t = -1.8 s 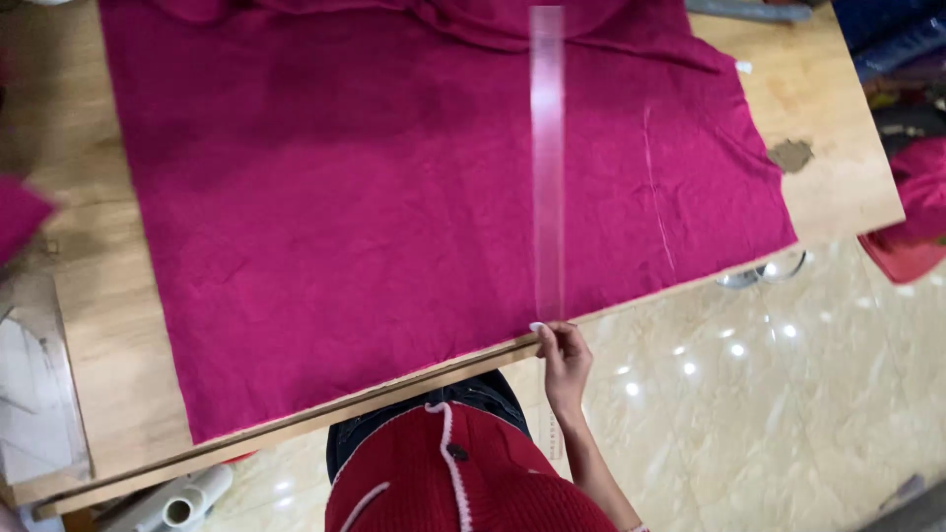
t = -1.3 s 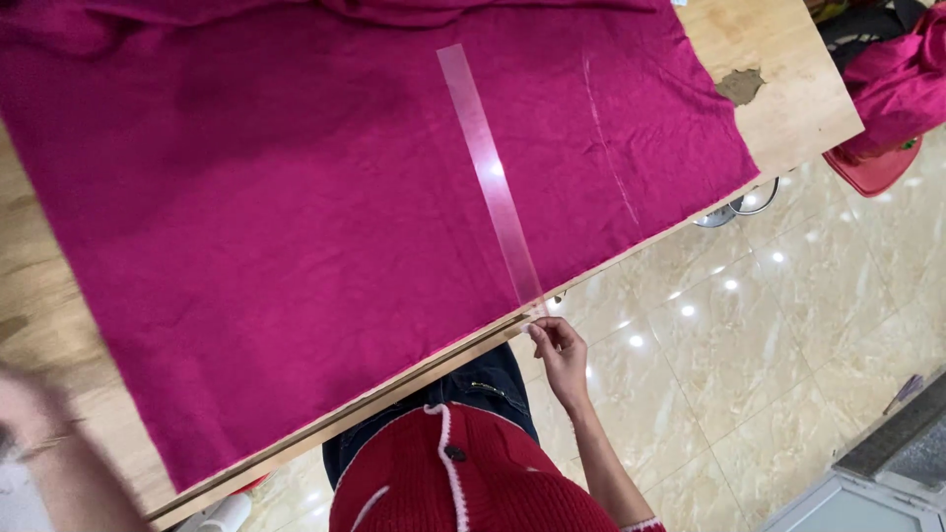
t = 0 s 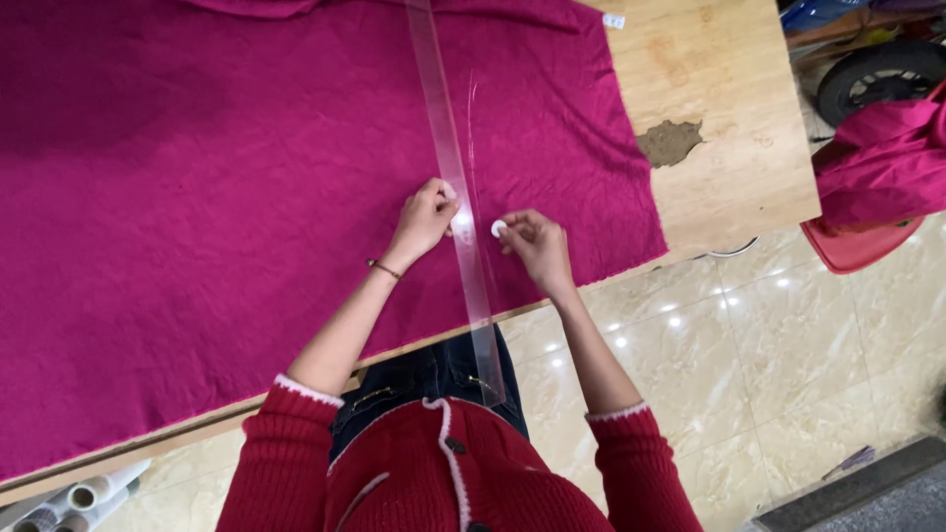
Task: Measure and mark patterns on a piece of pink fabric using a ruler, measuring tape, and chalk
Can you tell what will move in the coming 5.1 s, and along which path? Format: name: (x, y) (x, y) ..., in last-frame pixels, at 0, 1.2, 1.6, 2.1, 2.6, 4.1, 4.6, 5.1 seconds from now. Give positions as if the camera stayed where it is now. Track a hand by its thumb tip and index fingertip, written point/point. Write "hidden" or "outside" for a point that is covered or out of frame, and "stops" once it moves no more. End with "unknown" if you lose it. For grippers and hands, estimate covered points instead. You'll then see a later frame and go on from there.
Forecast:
clear plastic ruler: (460, 199) (450, 168) (449, 164) (450, 164) (449, 167) (455, 178) (455, 179) (370, 192)
white tailor's chalk: (498, 228) (466, 61) (464, 62) (461, 87) (463, 100) (487, 219) (493, 301) (494, 340)
left hand: (459, 206)/(456, 198) (442, 185)/(446, 187) (445, 183)/(438, 167) (447, 182)/(440, 169) (447, 182)/(444, 180) (456, 193)/(452, 195) (456, 198)/(449, 197) (421, 255)/(419, 254)
right hand: (502, 231)/(504, 220) (471, 58)/(468, 54) (471, 58)/(466, 52) (466, 84)/(462, 82) (466, 98)/(464, 90) (491, 218)/(487, 215) (501, 292)/(487, 286) (495, 339)/(497, 344)

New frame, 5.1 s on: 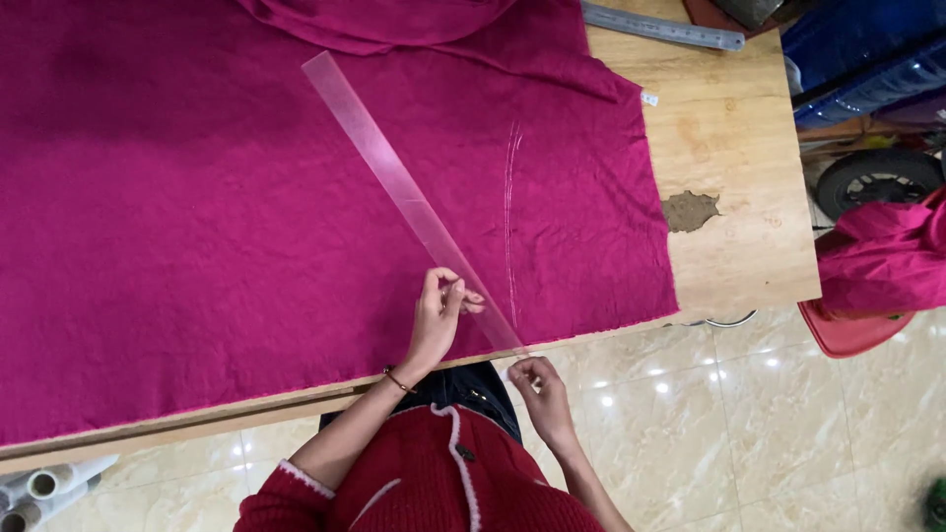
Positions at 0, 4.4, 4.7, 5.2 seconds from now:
clear plastic ruler: (421, 217) (660, 163) stops
white measuring tape: hidden outside outside (334, 270)
left hand: (462, 281)/(457, 281) (147, 430)/(146, 418) (202, 400)/(197, 392) (114, 288)/(110, 277)
right hand: (515, 372)/(515, 377) outside (378, 48)/(389, 44) (274, 408)/(282, 400)

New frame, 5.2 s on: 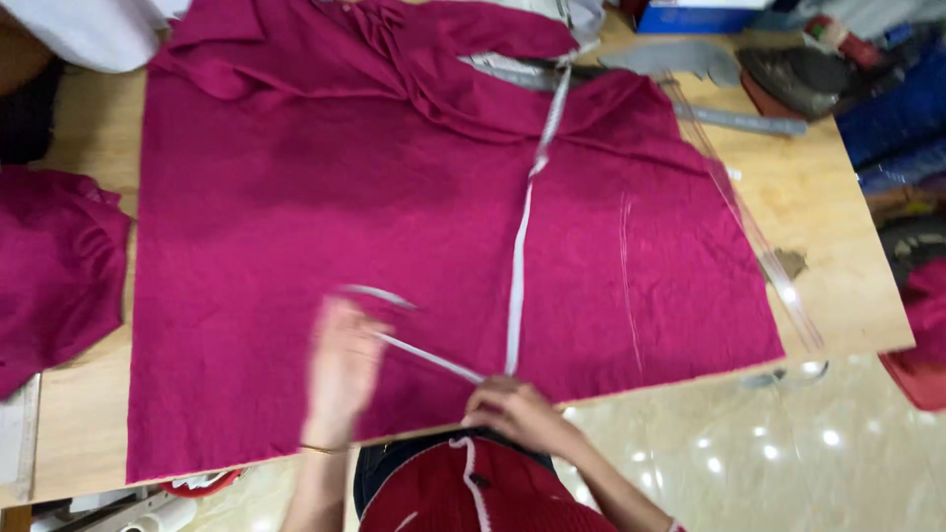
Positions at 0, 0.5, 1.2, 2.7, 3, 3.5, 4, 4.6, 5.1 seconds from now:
white tailor's chalk: hidden (584, 362) (473, 367) (348, 342) (432, 352) (735, 347) (602, 357) (675, 312) (619, 293)
white measuring tape: (516, 303) (457, 349) (459, 368) (319, 360) (276, 367) (363, 334) (303, 353) (277, 371) (141, 338)
left hand: (343, 317)/(343, 308) (84, 356)/(103, 321) (454, 411)/(453, 402) (85, 290)/(39, 281) (385, 319)/(401, 297) (228, 335)/(249, 298) (259, 348)/(273, 331) (216, 379)/(218, 378) unknown
right hand: (467, 423)/(470, 418) (585, 361)/(588, 364) (473, 363)/(473, 364) (354, 331)/(356, 330) (436, 342)/(434, 346) (735, 346)/(718, 341) (609, 356)/(594, 348) (679, 311)/(667, 313) (625, 293)/(613, 294)

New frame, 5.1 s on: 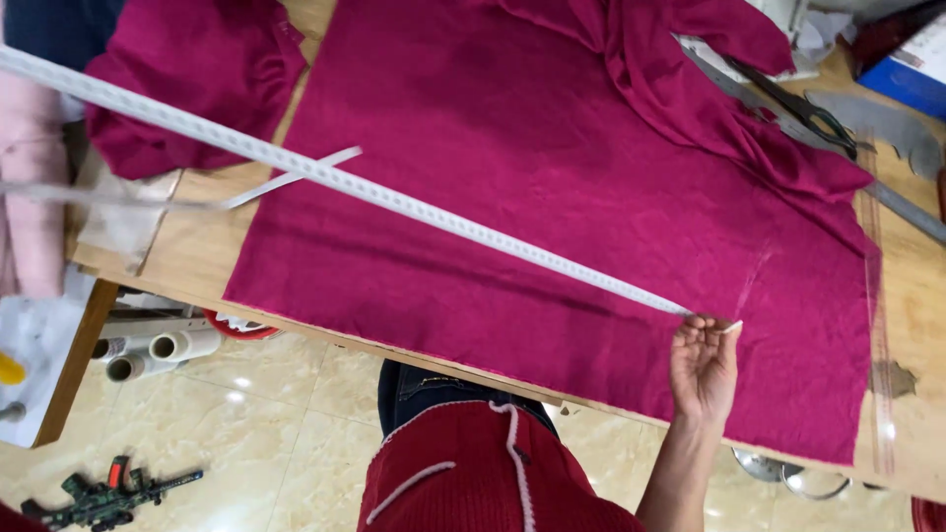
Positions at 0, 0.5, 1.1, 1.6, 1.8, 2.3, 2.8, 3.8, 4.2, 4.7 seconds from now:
clear plastic ruler: (877, 303) (877, 303) (877, 303) (877, 303) (877, 303) (881, 312) (790, 331) (745, 338) stops
white tailor's chalk: (733, 327) (672, 387) (710, 399) (752, 430) (858, 431) (864, 419) (750, 453) (733, 329) (731, 315) (730, 311)
white measuring tape: (296, 166) (405, 192) (493, 297) (517, 312) (537, 317) (558, 340) stops
right hand: (740, 329)/(726, 325) (680, 389)/(665, 379) (722, 402)/(710, 400) (758, 430)/(763, 429) (853, 424)/(858, 429) (867, 416)/(866, 421) (765, 463)/(754, 460) (738, 328)/(737, 320) (736, 315)/(735, 306) (736, 311)/(734, 303)

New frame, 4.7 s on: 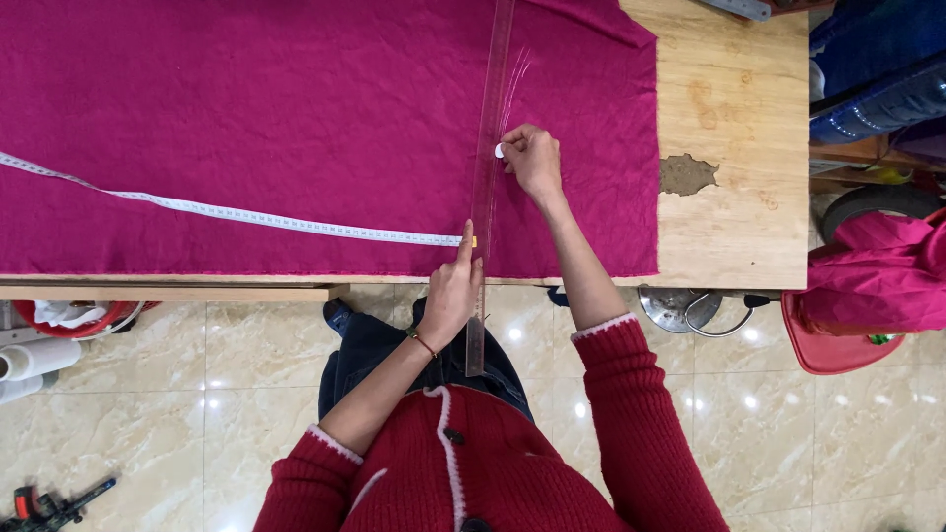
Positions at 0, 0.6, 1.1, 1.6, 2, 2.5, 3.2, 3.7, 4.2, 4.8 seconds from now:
clear plastic ruler: (486, 170) (483, 170) (482, 172) (482, 175) (481, 173) (501, 173) (683, 104) (673, 140) stops
white tailor's chalk: (500, 151) (499, 205) (493, 218) (495, 224) (499, 263) (503, 315) (688, 222) (586, 254) (457, 295) (466, 290)
white measuring tape: (222, 211) (222, 211) (222, 211) (222, 211) (222, 211) (222, 211) (191, 210) (186, 204) (185, 198) (156, 201)
left hand: (480, 267)/(472, 224) (481, 267)/(473, 223) (482, 268)/(472, 224) (481, 268)/(472, 224) (482, 268)/(471, 225) (508, 268)/(502, 243) (440, 244)/(429, 239) (446, 257)/(434, 246) (459, 254)/(446, 255) (420, 257)/(408, 253)
right hand: (504, 149)/(501, 142) (505, 204)/(500, 198) (498, 218)/(493, 215) (499, 226)/(495, 220) (492, 275)/(489, 272) (510, 306)/(504, 307) (697, 218)/(695, 225) (488, 297)/(490, 297) (461, 295)/(464, 296) (464, 291)/(468, 291)

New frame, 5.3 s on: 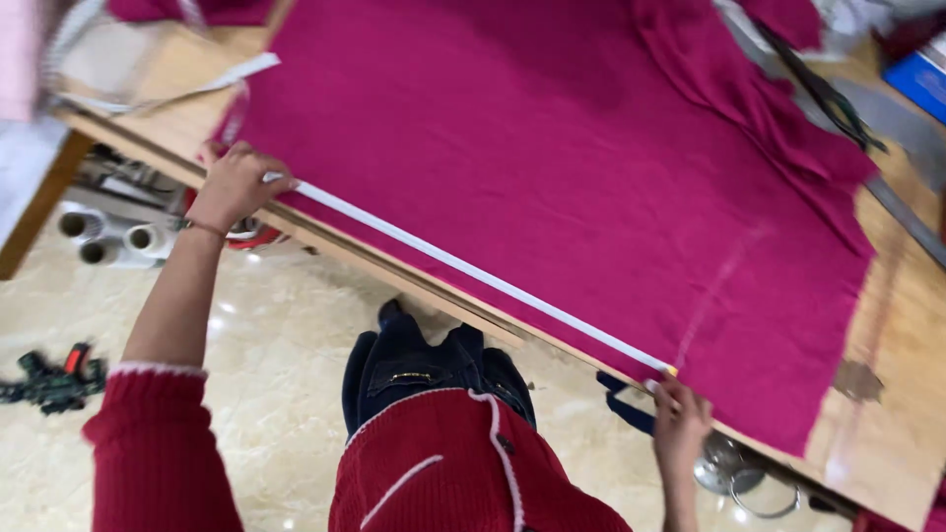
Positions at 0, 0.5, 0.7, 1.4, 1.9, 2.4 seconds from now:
white tailor's chalk: (652, 386) (660, 378) (662, 378) (617, 365) (554, 305) (355, 201)
white measuring tape: (355, 219) (280, 171) (283, 172) (322, 193) (312, 204) (328, 200)
left hand: (299, 182)/(291, 180) (230, 146)/(221, 139) (227, 148)/(221, 141) (220, 137)/(218, 134) (211, 139)/(208, 133) (215, 147)/(217, 139)
right hand: (658, 387)/(659, 383) (666, 377)/(670, 381) (671, 377)/(675, 382) (625, 368)/(623, 371) (557, 308)/(559, 313) (351, 206)/(353, 192)

